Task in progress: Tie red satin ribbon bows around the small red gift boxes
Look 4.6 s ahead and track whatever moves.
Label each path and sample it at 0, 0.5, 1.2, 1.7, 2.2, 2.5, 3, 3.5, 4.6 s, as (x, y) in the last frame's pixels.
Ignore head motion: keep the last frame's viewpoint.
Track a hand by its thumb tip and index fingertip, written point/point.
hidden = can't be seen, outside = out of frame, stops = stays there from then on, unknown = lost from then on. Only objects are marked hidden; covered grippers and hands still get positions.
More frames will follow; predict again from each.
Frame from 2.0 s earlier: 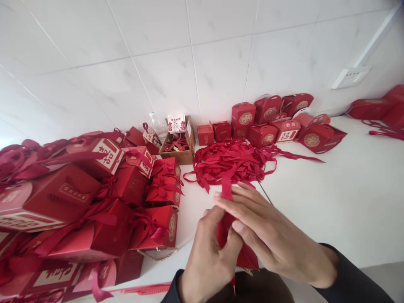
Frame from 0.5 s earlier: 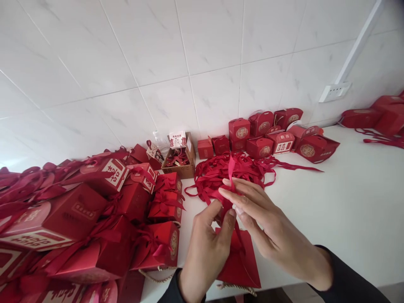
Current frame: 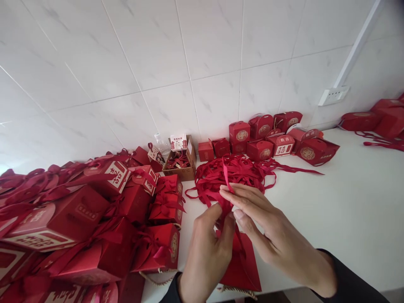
red satin ribbon: (226, 200) (229, 238) (238, 250) (236, 253) (236, 256) (236, 255) (235, 252) (235, 254) (233, 249)
left hand: (232, 212)/(234, 225) (231, 226)/(229, 228) (219, 244)/(232, 220) (202, 257)/(204, 289) (215, 265)/(212, 246) (204, 253)/(213, 244) (214, 250)/(227, 259) (207, 245)/(215, 245) (219, 240)/(224, 240)
right hand: (238, 215)/(219, 190) (245, 233)/(252, 254) (241, 227)/(244, 237) (277, 240)/(284, 253) (262, 244)/(277, 277) (254, 231)/(251, 239) (251, 231)/(251, 245) (248, 230)/(250, 244) (252, 241)/(250, 244)

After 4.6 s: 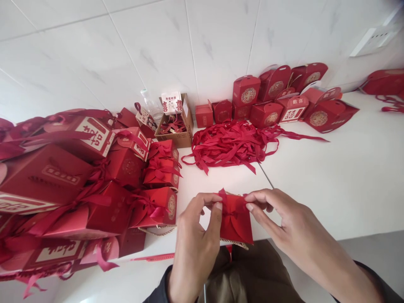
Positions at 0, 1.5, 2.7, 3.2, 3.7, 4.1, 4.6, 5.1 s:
small red gift box: (234, 219) (226, 218) (220, 211) (232, 223) (234, 226) (236, 227) stops
red satin ribbon: (231, 210) (227, 209) (225, 205) (234, 217) (234, 211) (231, 208) (235, 214) (237, 212)
left hand: (216, 203)/(221, 203) (216, 215)/(222, 214) (201, 198)/(214, 189) (210, 207)/(217, 200) (233, 211)/(246, 205) (231, 202)/(238, 207) (243, 217)/(251, 220) (236, 205)/(242, 228)
right hand: (251, 203)/(248, 205) (251, 203)/(247, 207) (248, 207)/(242, 212) (252, 197)/(245, 201) (244, 212)/(233, 205) (247, 209)/(237, 209) (246, 205)/(232, 205) (245, 203)/(230, 195)

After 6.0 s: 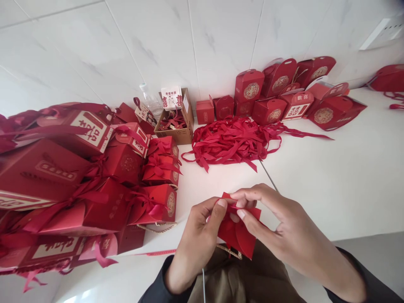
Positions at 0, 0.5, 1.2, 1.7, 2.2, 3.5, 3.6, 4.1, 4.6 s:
red satin ribbon: (232, 209) (236, 212) (234, 214) (235, 216) (235, 216) (236, 216) (236, 216) (235, 219) (236, 221)
left hand: (230, 197)/(242, 210) (236, 214)/(235, 209) (232, 207)/(236, 211) (232, 218)/(233, 215) (224, 217)/(235, 213) (227, 219)/(228, 221) (224, 218)/(227, 224) (216, 220)/(219, 235) (221, 231)/(223, 239)
right hand: (243, 209)/(232, 200) (245, 216)/(233, 197) (238, 213)/(230, 201) (239, 213)/(228, 203) (236, 215)/(228, 203) (241, 201)/(241, 211) (241, 201)/(241, 209) (246, 201)/(244, 202) (248, 202)/(244, 204)

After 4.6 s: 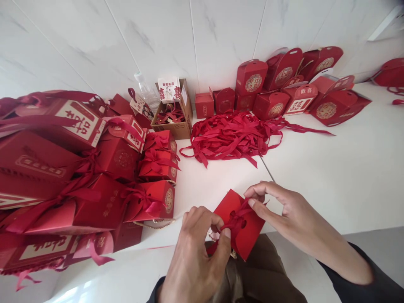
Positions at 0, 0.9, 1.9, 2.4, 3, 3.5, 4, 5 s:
small red gift box: (239, 224) (238, 225) (232, 217) (238, 225) (240, 225) (239, 228) stops
red satin ribbon: (236, 219) (235, 222) (244, 213) (237, 217) (238, 225) stops
left hand: (220, 228)/(223, 237) (215, 241)/(214, 250) (236, 210)/(241, 208) (224, 193)/(227, 201) (212, 198)/(211, 193) (223, 235)/(229, 245) (215, 242)/(222, 254) (218, 240)/(225, 247)
right hand: (249, 199)/(245, 200) (248, 194)/(244, 199) (240, 239)/(237, 252) (252, 246)/(246, 251) (267, 224)/(251, 216) (245, 205)/(246, 213) (247, 198)/(247, 206) (245, 198)/(247, 206)

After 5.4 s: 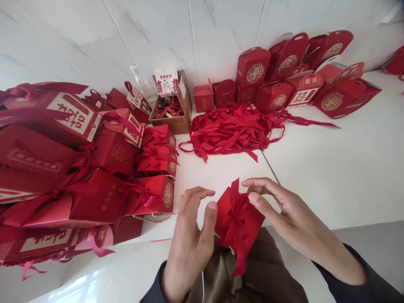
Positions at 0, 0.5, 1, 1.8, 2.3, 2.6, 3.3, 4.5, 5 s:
left hand: (211, 203)/(214, 197) (226, 183)/(228, 187) (217, 177)/(216, 174) (220, 204)/(221, 193) (221, 231)/(226, 234) (220, 232)/(227, 235) (214, 225)/(220, 231) (227, 229)/(231, 221) (226, 236)/(230, 240)
right hand: (249, 193)/(243, 188) (245, 193)/(245, 201) (249, 188)/(247, 187) (252, 220)/(247, 224) (245, 197)/(246, 202) (247, 194)/(247, 200) (243, 195)/(239, 197) (241, 181)/(242, 190) (241, 177)/(242, 187)

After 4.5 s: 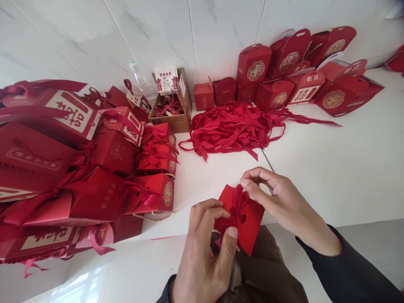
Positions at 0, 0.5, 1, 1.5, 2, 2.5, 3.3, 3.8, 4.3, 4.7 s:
small red gift box: (240, 218) (240, 215) (245, 203) (241, 205) (240, 205) (238, 205) (235, 207) (238, 204) (241, 200) (242, 199)
red satin ribbon: (237, 211) (238, 208) (245, 195) (242, 198) (240, 199) (239, 198) (237, 200) (239, 197) (237, 191) (241, 187)
left hand: (227, 227)/(230, 219) (226, 234)/(230, 238) (245, 234)/(242, 223) (227, 232)/(240, 236) (215, 221)/(230, 219) (234, 215)/(245, 216) (221, 220)/(228, 223) (235, 217)/(238, 208) (231, 199)/(233, 187) (234, 190)/(238, 191)
right hand: (240, 180)/(241, 188) (241, 176)/(241, 186) (247, 165)/(247, 172) (251, 165)/(253, 174) (253, 177)/(251, 174) (247, 186)/(247, 194) (248, 185)/(249, 190) (247, 184)/(243, 179) (249, 179)/(242, 182) (249, 185)/(245, 177)

